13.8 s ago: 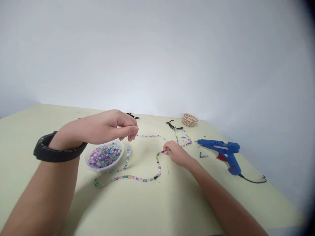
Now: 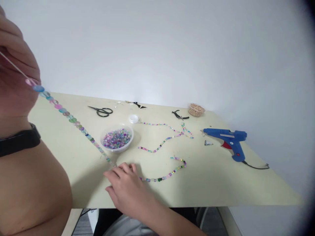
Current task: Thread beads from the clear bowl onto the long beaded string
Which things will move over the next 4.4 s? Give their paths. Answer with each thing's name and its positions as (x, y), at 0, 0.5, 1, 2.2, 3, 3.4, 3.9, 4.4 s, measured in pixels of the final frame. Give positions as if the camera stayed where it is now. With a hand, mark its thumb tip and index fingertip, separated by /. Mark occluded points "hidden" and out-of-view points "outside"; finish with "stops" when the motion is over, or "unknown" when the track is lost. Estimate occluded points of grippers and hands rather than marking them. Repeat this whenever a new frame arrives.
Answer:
long string of multicolored beads: (160, 179) (156, 175) (156, 176) (156, 178) (157, 170) (163, 159) stops
right hand: (106, 190)/(106, 180) (120, 177)/(118, 178) (122, 177)/(119, 179) (172, 178)/(170, 182) (181, 175)/(177, 174) (143, 174)/(141, 173) (166, 176)/(165, 179) (187, 172)/(184, 174)

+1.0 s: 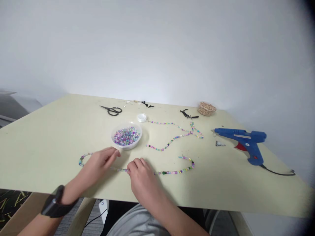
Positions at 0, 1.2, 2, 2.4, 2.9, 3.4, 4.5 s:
long string of multicolored beads: (164, 173) (164, 174) (165, 167) (171, 157) (172, 156) (173, 155) (174, 152)
left hand: (118, 152)/(115, 160) (103, 154)/(99, 160) (104, 154)/(98, 161) (123, 159)/(120, 164) (113, 156)/(109, 164) (107, 156)/(103, 162) (107, 155)/(103, 162)
right hand: (131, 171)/(129, 173) (180, 176)/(178, 180) (189, 173)/(185, 173) (151, 170)/(149, 169) (174, 174)/(173, 176) (196, 172)/(193, 174) (171, 168)/(169, 172)

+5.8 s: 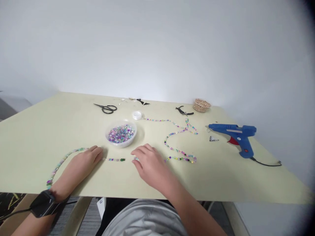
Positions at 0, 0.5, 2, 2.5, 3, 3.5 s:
long string of multicolored beads: (178, 158) (177, 151) (178, 152) (175, 152) stops
right hand: (135, 161)/(132, 157) (161, 162)/(159, 166) (141, 158)/(134, 154) (114, 163)/(111, 162) (125, 160)/(124, 161) (152, 161)/(150, 164)

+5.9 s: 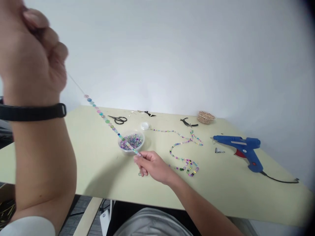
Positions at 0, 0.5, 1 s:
long string of multicolored beads: (182, 160) (183, 160) (159, 175)
right hand: (133, 157)/(141, 167) (155, 167)/(157, 172) (158, 155)/(155, 159)

